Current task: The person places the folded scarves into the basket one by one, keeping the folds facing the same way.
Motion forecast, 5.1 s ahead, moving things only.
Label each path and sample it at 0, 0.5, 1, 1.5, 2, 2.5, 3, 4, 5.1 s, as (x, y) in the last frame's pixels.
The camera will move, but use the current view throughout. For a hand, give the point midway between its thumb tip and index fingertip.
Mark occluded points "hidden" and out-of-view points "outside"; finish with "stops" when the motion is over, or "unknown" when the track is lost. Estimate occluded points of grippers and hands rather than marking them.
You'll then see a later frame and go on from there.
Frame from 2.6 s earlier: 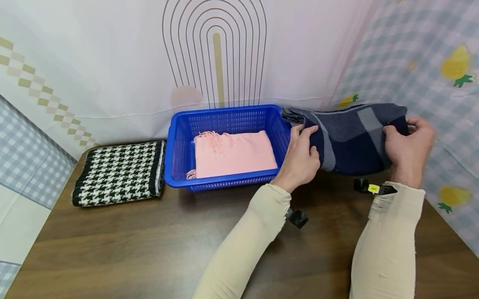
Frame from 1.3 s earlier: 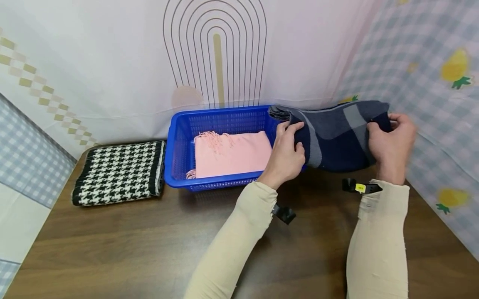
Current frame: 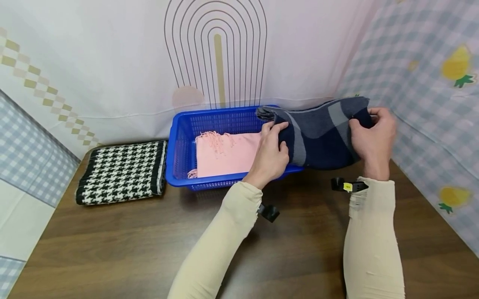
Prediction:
navy and gray plaid scarf: (317, 134) (312, 132) (303, 131) (293, 130) (280, 132) (271, 133) (259, 134) (244, 138) (235, 144)
left hand: (288, 131) (281, 130) (273, 130) (262, 131) (250, 132) (240, 133) (229, 136) (214, 141) (205, 144)
right hand: (359, 116) (355, 113) (346, 110) (335, 110) (321, 111) (310, 112) (299, 114) (281, 121) (275, 127)

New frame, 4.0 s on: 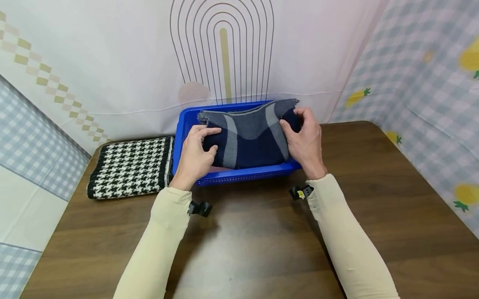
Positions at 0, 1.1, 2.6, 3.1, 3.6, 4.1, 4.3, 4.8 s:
navy and gray plaid scarf: (251, 135) (241, 140) (240, 147) stops
left hand: (221, 137) (211, 140) (211, 160) (212, 161) (223, 154) (224, 158) (224, 156) (208, 137)
right hand: (288, 116) (282, 123) (285, 136) (273, 150) (268, 143) (267, 140) (268, 140) (268, 130)

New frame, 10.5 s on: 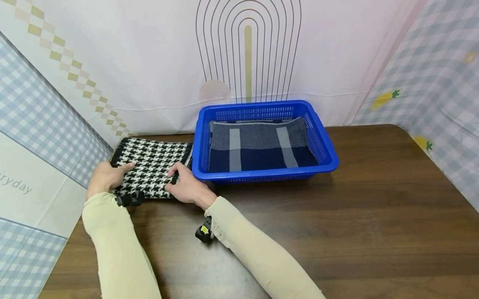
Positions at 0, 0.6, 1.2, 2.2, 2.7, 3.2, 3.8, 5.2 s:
black and white houndstooth scarf: (150, 168) (146, 165) (140, 158) (135, 148) (139, 144) (144, 142) (150, 139) (167, 132)
left hand: (122, 163) (114, 161) (106, 154) (97, 146) (102, 140) (108, 139) (114, 134) unknown
right hand: (169, 181) (164, 182) (160, 175) (158, 166) (162, 161) (166, 159) (172, 156) (191, 146)

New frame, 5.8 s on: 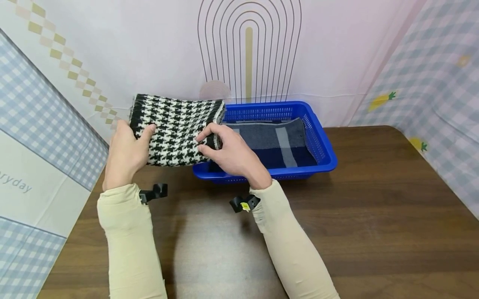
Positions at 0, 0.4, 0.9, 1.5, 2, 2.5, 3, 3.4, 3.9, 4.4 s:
black and white houndstooth scarf: (177, 130) (179, 130) (184, 128) (189, 125) (194, 125) (201, 123) (211, 121) (216, 122) (222, 121) (234, 121)
left hand: (144, 123) (145, 121) (150, 120) (156, 119) (162, 121) (171, 118) (181, 117) (187, 119) (193, 118) (206, 122)
right hand: (199, 144) (204, 143) (209, 142) (216, 140) (221, 138) (229, 132) (240, 127) (244, 122) (249, 122) (260, 124)

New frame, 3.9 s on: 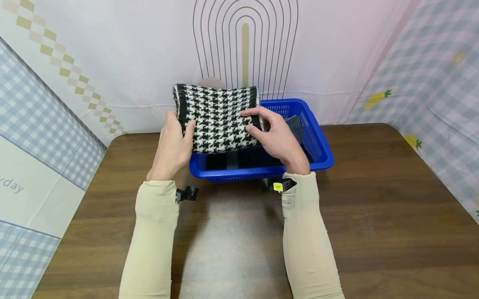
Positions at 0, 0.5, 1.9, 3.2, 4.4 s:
black and white houndstooth scarf: (219, 119) (231, 119) (250, 124) (254, 136) (254, 136)
left hand: (189, 116) (203, 121) (224, 129) (223, 131) (239, 142)
right hand: (246, 120) (257, 122) (278, 127) (280, 137) (280, 129)

